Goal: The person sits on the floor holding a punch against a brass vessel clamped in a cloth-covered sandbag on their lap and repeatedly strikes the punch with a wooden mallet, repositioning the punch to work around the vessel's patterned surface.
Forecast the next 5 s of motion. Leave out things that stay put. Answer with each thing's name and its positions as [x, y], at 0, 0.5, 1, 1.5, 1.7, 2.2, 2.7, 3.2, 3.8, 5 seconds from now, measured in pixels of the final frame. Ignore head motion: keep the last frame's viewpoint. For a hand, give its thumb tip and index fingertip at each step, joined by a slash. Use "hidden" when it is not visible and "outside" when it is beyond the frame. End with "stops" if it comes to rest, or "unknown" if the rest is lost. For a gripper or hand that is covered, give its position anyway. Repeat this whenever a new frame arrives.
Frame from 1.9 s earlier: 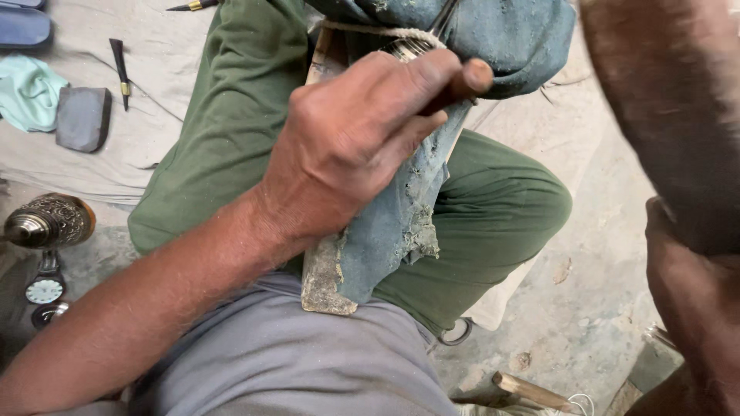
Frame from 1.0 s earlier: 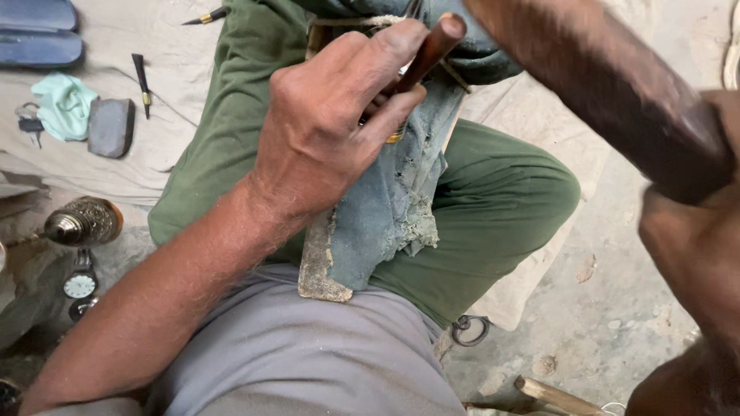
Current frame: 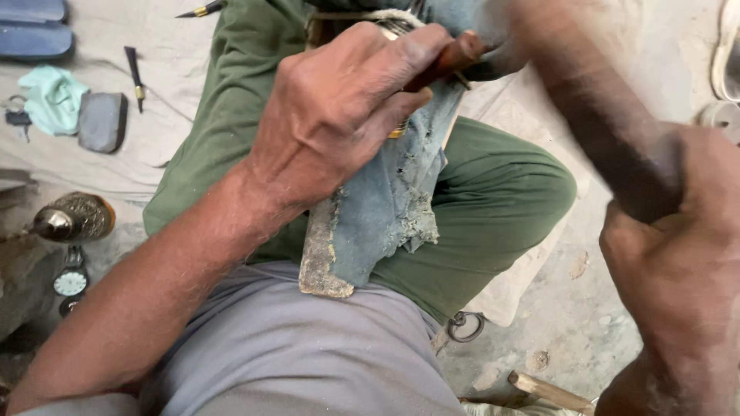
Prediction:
wooden-handled punch: [435, 69] [421, 64] [425, 61] [426, 62] [426, 59] [426, 60] [419, 77] [381, 16] outside [393, 14]
dark wooden mallet stick: [592, 104] [651, 84] [704, 164] [699, 94] [606, 86] [695, 81] [723, 181] [697, 218] outside [724, 24]
left hand: [411, 98]/[428, 36] [412, 91]/[411, 29] [408, 88]/[414, 30] [408, 90]/[413, 29] [409, 87]/[416, 28] [414, 91]/[419, 33] [411, 93]/[417, 44] [387, 63]/outside [392, 51]/outside [398, 63]/outside
right hand: [620, 169]/[659, 143] [633, 157]/[655, 134] [653, 163]/[671, 144] [643, 152]/[666, 130] [634, 158]/[659, 129] [639, 155]/[672, 118] [647, 169]/[685, 151] [690, 175]/[702, 164] [707, 153]/[729, 140] [711, 130]/[728, 122]

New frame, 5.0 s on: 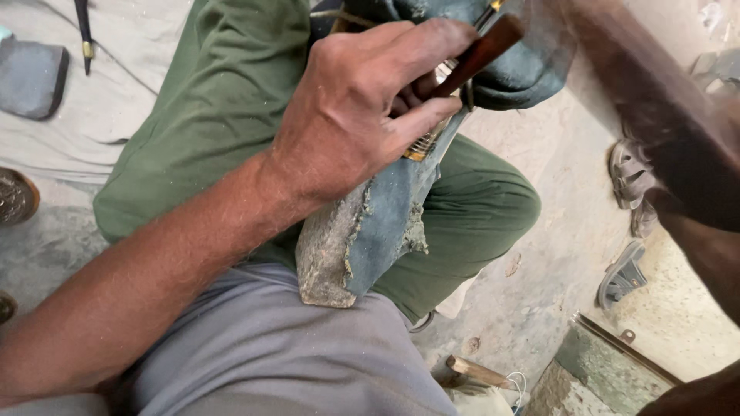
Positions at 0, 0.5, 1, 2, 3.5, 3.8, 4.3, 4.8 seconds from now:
wooden-handled punch: [460, 72] [461, 66] [465, 66] [464, 72] [460, 79] [460, 80] [460, 87] [455, 65]
dark wooden mallet stick: [659, 104] [643, 90] [723, 140] [659, 97] [730, 187] [704, 144] [733, 208] [722, 257]
left hand: [450, 111]/[462, 36] [447, 100]/[466, 36] [457, 101]/[475, 29] [452, 108]/[467, 37] [446, 112]/[463, 44] [443, 111]/[460, 51] [450, 120]/[470, 51] [443, 102]/[456, 25]
right hand: [642, 185]/[647, 176] [638, 186]/[643, 161] [635, 185]/[636, 168] [654, 180]/[665, 188] [651, 195]/[667, 200] [654, 199]/[668, 203] [660, 204]/[675, 209] [681, 200]/[698, 209]

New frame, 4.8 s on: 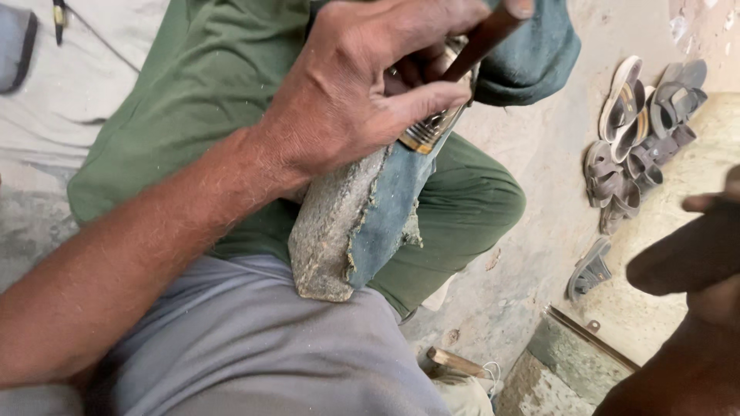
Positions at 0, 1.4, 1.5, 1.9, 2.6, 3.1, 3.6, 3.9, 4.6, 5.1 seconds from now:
wooden-handled punch: [471, 55] [422, 8] [445, 49] [470, 73] [481, 87] [481, 93] [474, 99] [473, 102] [468, 84] [471, 94]
dark wooden mallet stick: [696, 252] [633, 149] [635, 169] [685, 262] [723, 246] [606, 175] [692, 236] [599, 187] [478, 221] [622, 229]
left hand: [455, 93]/[477, 13] [427, 59]/[426, 1] [431, 88]/[448, 20] [446, 108]/[488, 38] [455, 128]/[520, 52] [448, 135]/[520, 72] [446, 133]/[522, 82] [441, 128]/[513, 82] [449, 109]/[481, 46] [458, 119]/[495, 65]
right hand: [662, 198]/[675, 207] [563, 199]/[594, 164] [595, 202]/[616, 164] [648, 236]/[659, 229] [594, 232]/[619, 237] [555, 246]/[607, 254] [547, 245]/[598, 255] [542, 250]/[596, 260] [458, 243]/[464, 220] [568, 234]/[598, 224]

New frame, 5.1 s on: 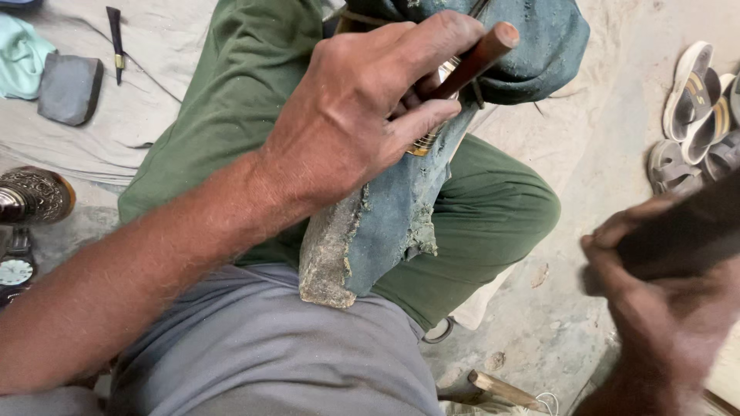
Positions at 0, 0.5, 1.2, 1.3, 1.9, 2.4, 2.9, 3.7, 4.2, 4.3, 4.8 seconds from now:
wooden-handled punch: [460, 75] [463, 83] [469, 90] [473, 88] [470, 44] [475, 47] [476, 55] [481, 54] [487, 59] [490, 55] [494, 61]
dark wooden mallet stick: [688, 233] [650, 117] [629, 100] [733, 169] [732, 187] [714, 133] [699, 88] [724, 155] [735, 116] [727, 107] outside
left hand: [453, 107]/[479, 37] [448, 108]/[469, 42] [454, 114]/[482, 47] [454, 116]/[485, 53] [460, 91]/[476, 5] [460, 88]/[479, 11] [459, 90]/[480, 10] [461, 86]/[490, 5] [469, 88]/[502, 13] [469, 87]/[504, 11] [480, 97]/[529, 14]
right hand: [615, 241]/[654, 228] [648, 223]/[669, 188] [675, 202]/[682, 137] [670, 207]/[660, 133] [663, 191]/[704, 147] [662, 179]/[684, 149] [665, 173]/[679, 154] [680, 166]/[683, 165] [690, 184]/[714, 158] [699, 184]/[727, 156] [683, 215]/[709, 188]

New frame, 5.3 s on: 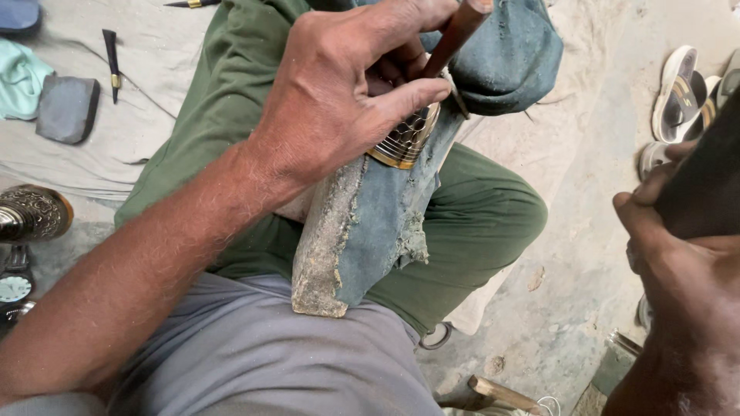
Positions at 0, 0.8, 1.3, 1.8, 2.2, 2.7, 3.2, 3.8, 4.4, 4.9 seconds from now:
wooden-handled punch: [444, 51] [469, 58] [473, 60] [474, 55] [476, 55] [478, 58] [480, 56] [482, 48] [480, 49] [476, 50]
dark wooden mallet stick: [708, 173] [717, 126] [674, 78] [710, 86] [713, 125] [660, 88] [722, 159] [725, 120] [698, 76] outside
left hand: [436, 93]/[451, 4] [452, 103]/[482, 19] [453, 105]/[493, 17] [461, 99]/[490, 21] [456, 95]/[501, 15] [458, 97]/[507, 20] [458, 97]/[510, 18] [467, 94]/[517, 9] [455, 92]/[506, 8] [458, 92]/[504, 8]
right hand: [629, 197]/[673, 163] [662, 171]/[678, 138] [642, 160]/[666, 140] [644, 145]/[658, 129] [626, 148]/[659, 116] [627, 169]/[660, 146] [629, 164]/[652, 137] [647, 175]/[670, 139] [650, 167]/[677, 156] [664, 177]/[679, 145]

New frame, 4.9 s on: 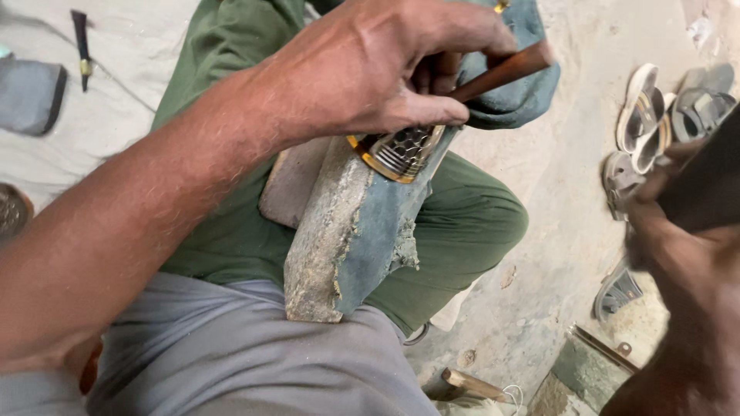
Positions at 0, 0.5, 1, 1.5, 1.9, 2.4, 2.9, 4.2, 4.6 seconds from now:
wooden-handled punch: [481, 83] [479, 79] [488, 71] [487, 79] [495, 85] [496, 86] [495, 83] stops
dark wooden mallet stick: [708, 179] [644, 110] [671, 212] [626, 116] [665, 138] [601, 115] [668, 131] [654, 118] [671, 119]
left hand: [461, 120]/[510, 48] [466, 119]/[515, 48] [464, 105]/[496, 39] [474, 113]/[509, 46] [472, 118]/[514, 57] [478, 118]/[519, 61] [478, 114]/[517, 59] [476, 113]/[519, 51] [477, 112]/[515, 52]
right hand: [633, 200]/[648, 172] [639, 188]/[653, 161] [612, 203]/[656, 178] [596, 181]/[615, 163] [623, 176]/[630, 147] [620, 165]/[638, 141] [614, 161]/[634, 135] [593, 191]/[620, 164] [612, 181]/[639, 159]

